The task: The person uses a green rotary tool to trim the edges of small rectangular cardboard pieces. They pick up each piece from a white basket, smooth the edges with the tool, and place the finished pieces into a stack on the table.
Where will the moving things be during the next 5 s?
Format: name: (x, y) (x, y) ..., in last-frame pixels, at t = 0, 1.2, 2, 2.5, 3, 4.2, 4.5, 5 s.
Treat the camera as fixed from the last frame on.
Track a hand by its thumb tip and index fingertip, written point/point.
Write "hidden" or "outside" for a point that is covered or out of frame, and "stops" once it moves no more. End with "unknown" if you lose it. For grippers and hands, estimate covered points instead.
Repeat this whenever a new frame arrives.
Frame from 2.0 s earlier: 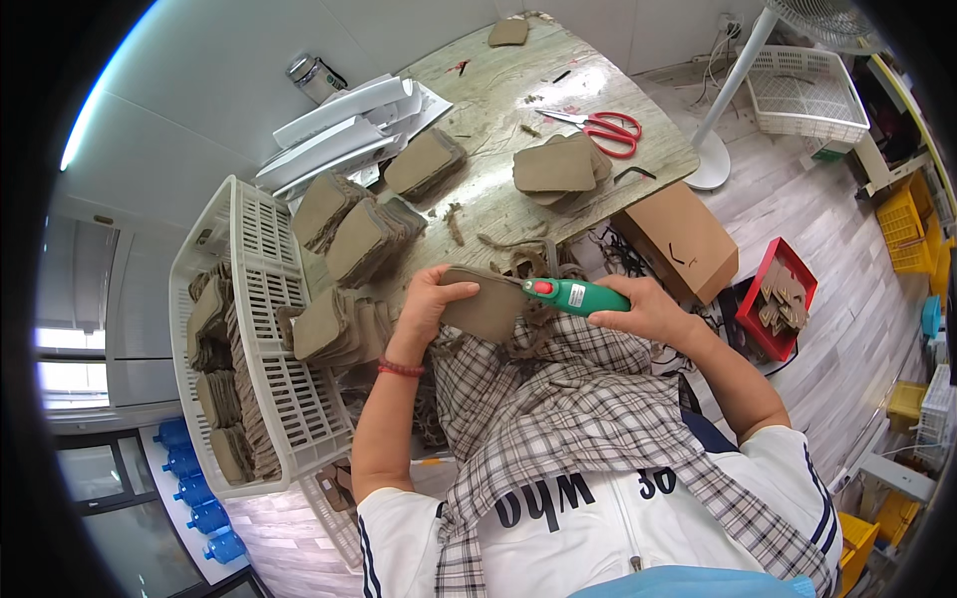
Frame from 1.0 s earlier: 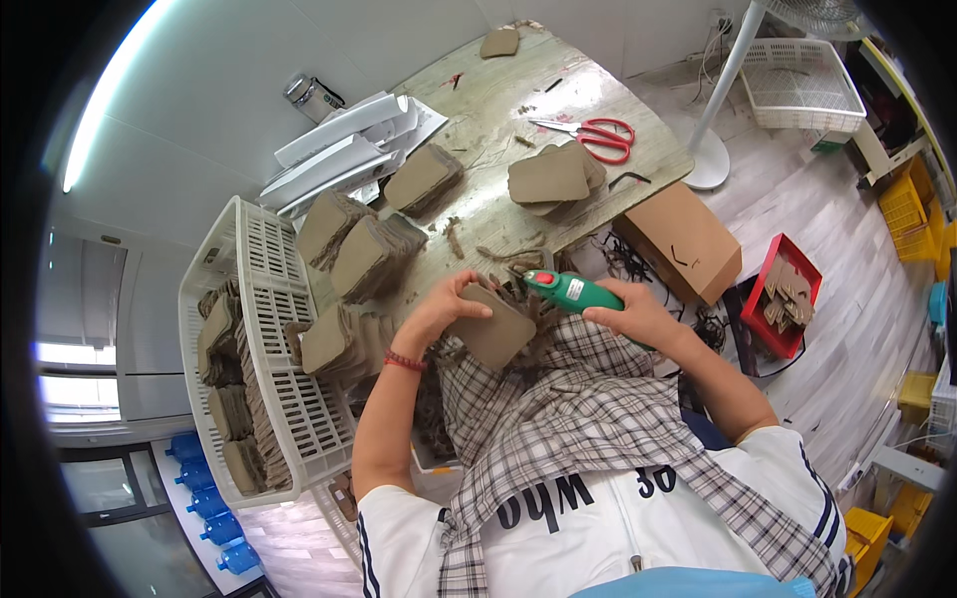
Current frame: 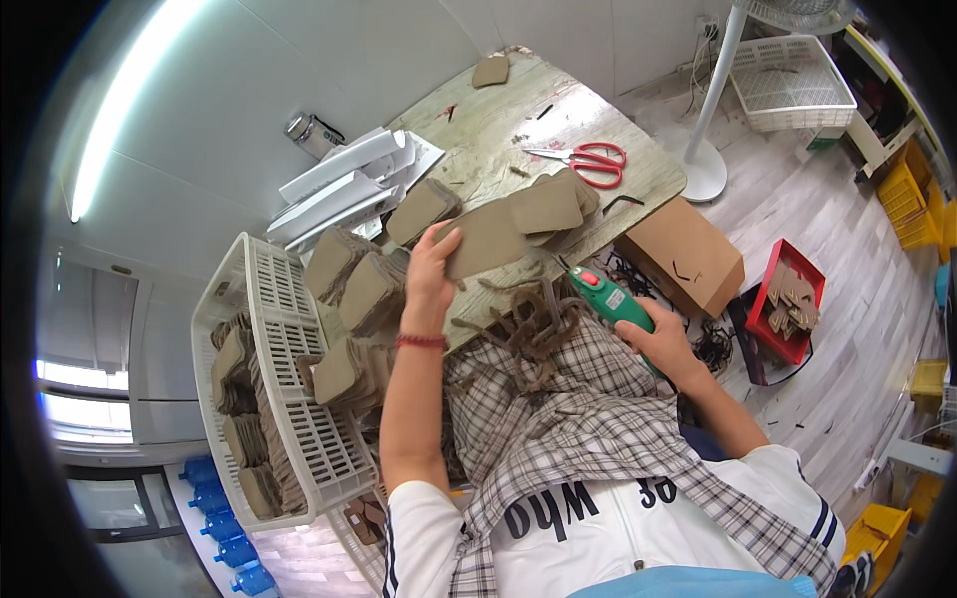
green rotary trimming tool: (610, 299) (571, 294) (567, 290) (569, 279) (580, 276) (587, 314) (582, 329) (576, 334)
brown rectangular cardboard piece: (486, 238) (547, 194) stops
brown rectangular cardboard piece: (419, 209) (445, 251) (465, 244) (487, 250) (502, 279) (506, 337) (483, 340) (501, 348)
left hand: (456, 232)/(456, 220) (436, 259)/(429, 251) (482, 256)/(459, 244) (509, 267)/(490, 248) (515, 295)/(497, 273) (496, 340)/(494, 316) (477, 326)/(473, 317) (501, 334)/(498, 324)
right hand: (619, 327)/(620, 310) (577, 321)/(585, 302) (571, 320)/(581, 301) (572, 306)/(582, 288) (585, 304)/(592, 286) (599, 341)/(601, 320) (597, 352)/(598, 333) (592, 358)/(592, 329)

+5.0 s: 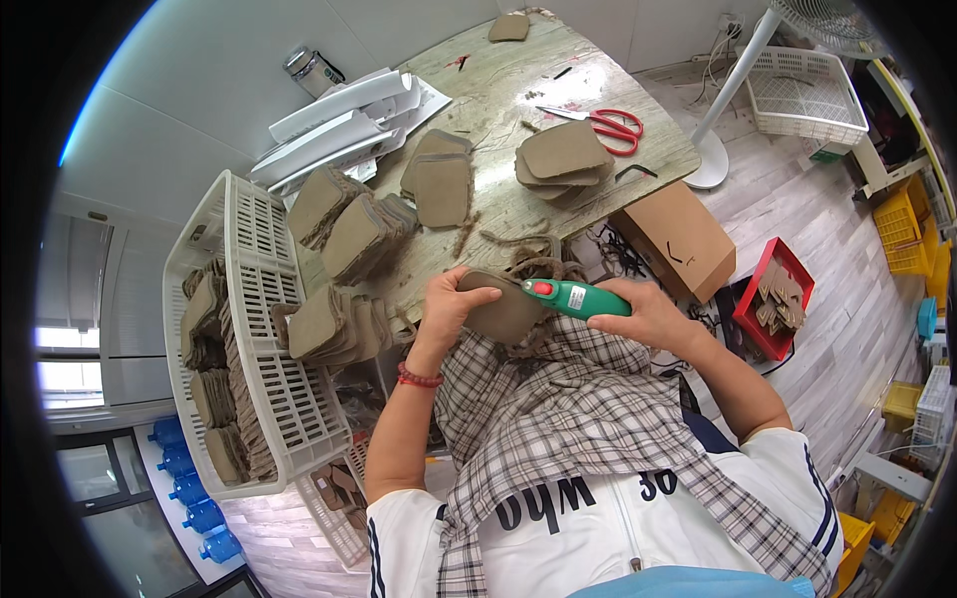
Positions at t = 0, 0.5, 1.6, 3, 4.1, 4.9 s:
green rotary trimming tool: (579, 299) (556, 294) (590, 261) (578, 231) (579, 269) (575, 296)
brown rectangular cardboard piece: (499, 306) (514, 330) (559, 145) stops
brown rectangular cardboard piece: (443, 193) (443, 193) (450, 202) (499, 211) (512, 282) (480, 303)
left hand: (497, 292)/(495, 281) (513, 314)/(514, 298) (454, 213)/(438, 207) (516, 230)/(497, 211) (505, 296)/(502, 264) (472, 285)/(468, 275)
right hand: (595, 326)/(595, 296) (573, 321)/(570, 291) (595, 287)/(599, 271) (579, 261)/(589, 242) (589, 300)/(594, 275) (593, 321)/(591, 293)

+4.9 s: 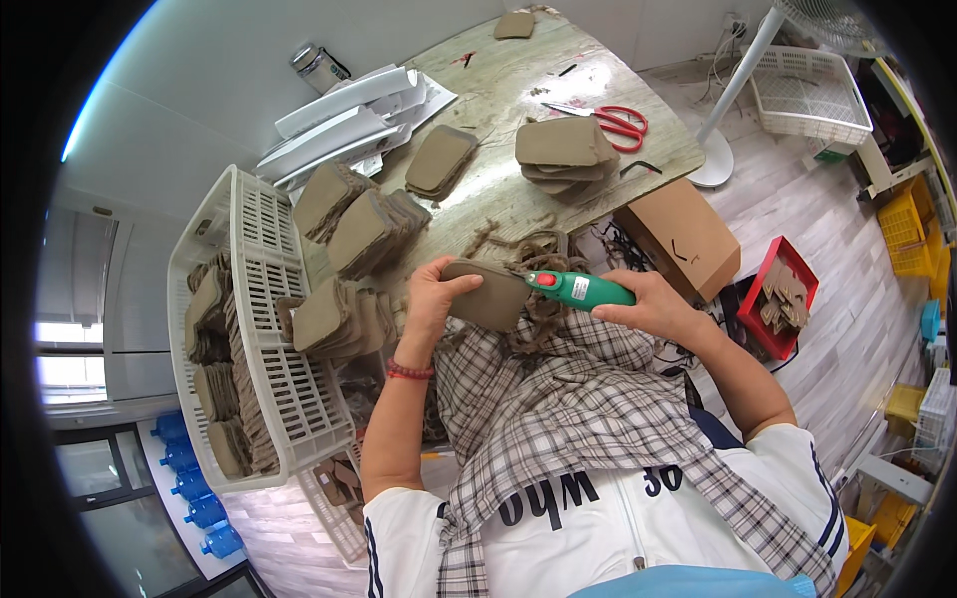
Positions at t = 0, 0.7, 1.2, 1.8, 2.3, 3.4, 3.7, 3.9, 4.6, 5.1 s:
green rotary trimming tool: (580, 290) (556, 289) (640, 255) (623, 265) (583, 267) (571, 245) (577, 234) (583, 240) (585, 274) (584, 280)
brown rectangular cardboard piece: (486, 296) (511, 323) (523, 155) (554, 127) stops
brown rectangular cardboard piece: (440, 158) (440, 158) (440, 158) (465, 174) (448, 213) (487, 210) (502, 223) (501, 237) (508, 273) (502, 297)
left hand: (477, 278)/(474, 268) (510, 307)/(512, 282) (496, 145)/(495, 136) (465, 191)/(437, 171) (458, 223)/(439, 213) (510, 230)/(488, 211) (521, 243)/(503, 222) (517, 258)/(500, 233) (503, 297)/(499, 258) (488, 313)/(493, 282)
right hand: (599, 315)/(596, 288) (572, 312)/(571, 286) (643, 276)/(641, 266) (627, 288)/(628, 275) (589, 297)/(595, 276) (574, 273)/(584, 253) (579, 264)/(588, 245) (587, 268)/(594, 249) (594, 306)/(601, 270) (597, 306)/(599, 281)

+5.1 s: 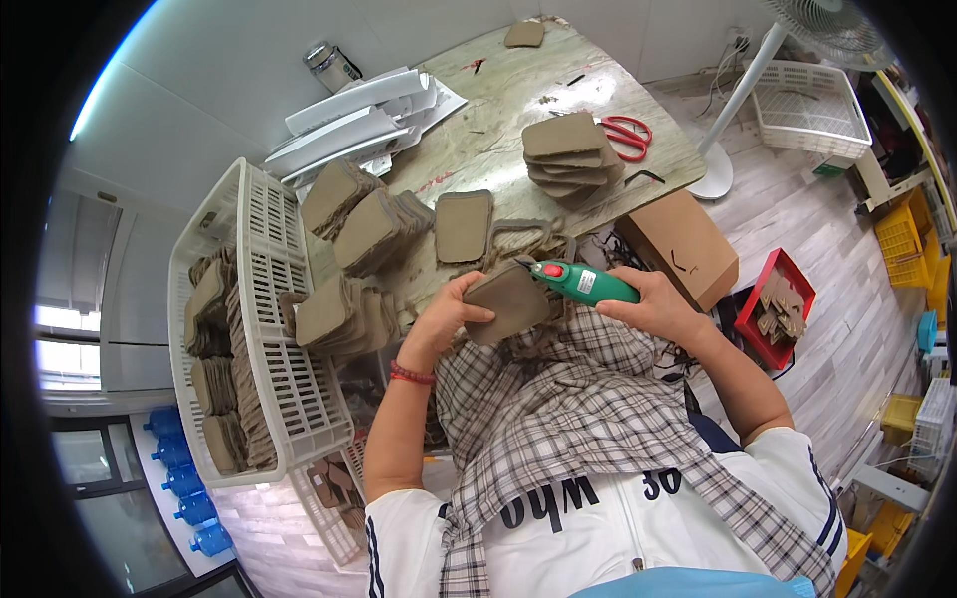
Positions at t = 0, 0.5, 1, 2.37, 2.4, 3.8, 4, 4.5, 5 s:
green rotary trimming tool: (588, 284) (580, 300) (573, 304) (605, 281) (601, 282) (572, 257) (574, 251) (587, 253) (589, 285)
brown rectangular cardboard piece: (505, 300) (481, 303) (496, 311) (561, 131) stops
brown rectangular cardboard piece: (464, 226) (464, 226) (464, 226) (469, 216) (469, 217) (475, 219) (489, 225) (499, 256) (494, 281)
left hand: (491, 316)/(497, 285) (472, 291)/(473, 276) (493, 302)/(494, 288) (473, 220)/(450, 198) (471, 234)/(446, 212) (498, 233)/(477, 216) (510, 242)/(490, 224) (514, 275)/(502, 250) (489, 303)/(483, 264)
right hand: (600, 310)/(602, 286) (598, 324)/(595, 299) (590, 330)/(590, 300) (612, 307)/(618, 286) (610, 307)/(616, 286) (575, 286)/(584, 266) (575, 280)/(585, 261) (594, 283)/(599, 261) (599, 316)/(605, 279)

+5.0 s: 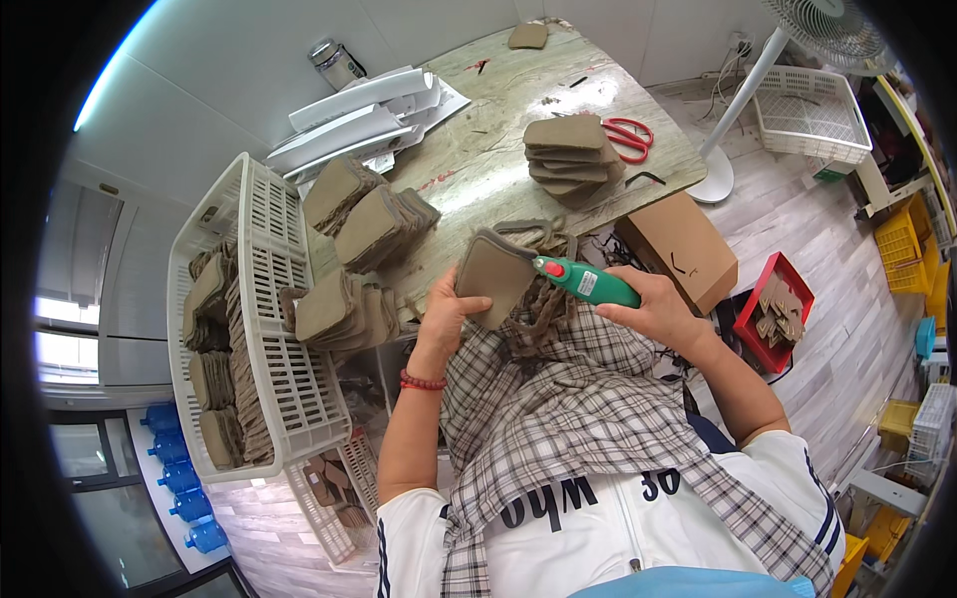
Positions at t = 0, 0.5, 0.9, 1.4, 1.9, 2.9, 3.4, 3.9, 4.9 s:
green rotary trimming tool: (589, 284) (575, 282) (583, 293) (580, 294) (577, 306) (496, 259) (472, 267) (487, 258) (487, 258)
brown rectangular cardboard piece: (495, 278) (514, 296) (489, 305) (473, 299) (478, 312) (371, 256) (551, 138) (560, 153) hidden
stack of brown cardboard pieces: (573, 158) (573, 158) (573, 158) (573, 158) (573, 158) (573, 158) (573, 158) (573, 169) (551, 144)
left hand: (489, 301)/(484, 262) (509, 316)/(507, 274) (476, 314)/(478, 291) (459, 288)/(461, 277) (469, 298)/(472, 286) (357, 260)/(357, 240) (538, 131)/(522, 120) (554, 151)/(536, 145) (534, 181)/(519, 128)
right hand: (599, 315)/(605, 278) (586, 313)/(592, 282) (599, 317)/(600, 297) (597, 318)/(592, 301) (595, 333)/(593, 301) (497, 286)/(511, 252) (471, 282)/(471, 246) (595, 145)/(611, 153) (551, 189)/(590, 110)

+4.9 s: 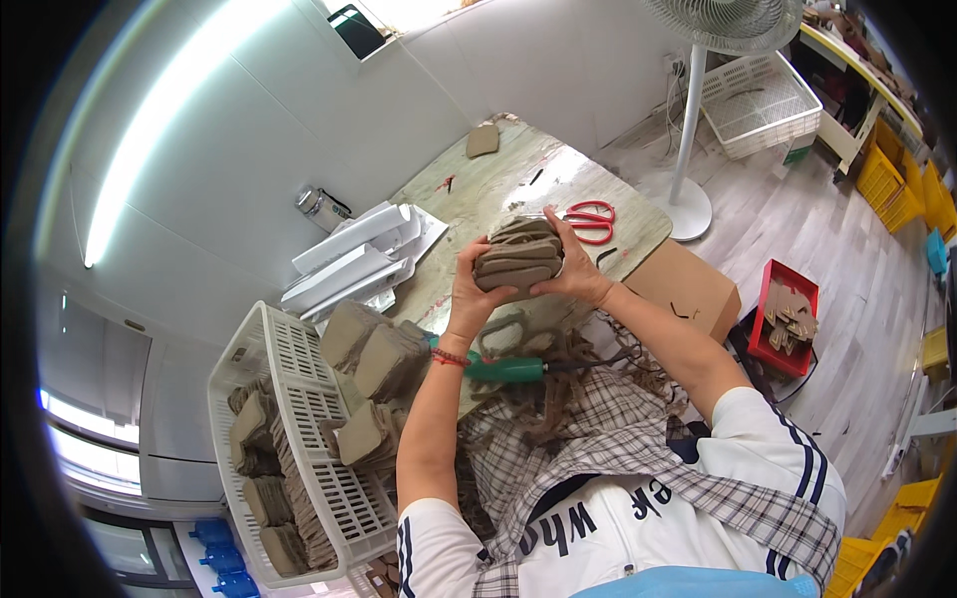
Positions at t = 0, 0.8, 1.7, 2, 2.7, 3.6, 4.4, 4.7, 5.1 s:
stack of brown cardboard pieces: (519, 256) (500, 274) (494, 281) (492, 281) (487, 281) (445, 253) (254, 491) (269, 487) (270, 489)
left hand: (515, 290)/(489, 248) (510, 316)/(497, 264) (510, 320)/(475, 253) (511, 319)/(479, 248) (497, 304)/(479, 244) (467, 268)/(414, 218) (263, 498)/(225, 467) (274, 490)/(250, 458) (278, 495)/(256, 460)
right hand: (531, 294)/(546, 210) (511, 256)/(502, 246) (504, 234)/(486, 255) (519, 253)/(504, 245) (510, 254)/(491, 250) (541, 239)/(533, 228) (537, 240)/(532, 236) stops

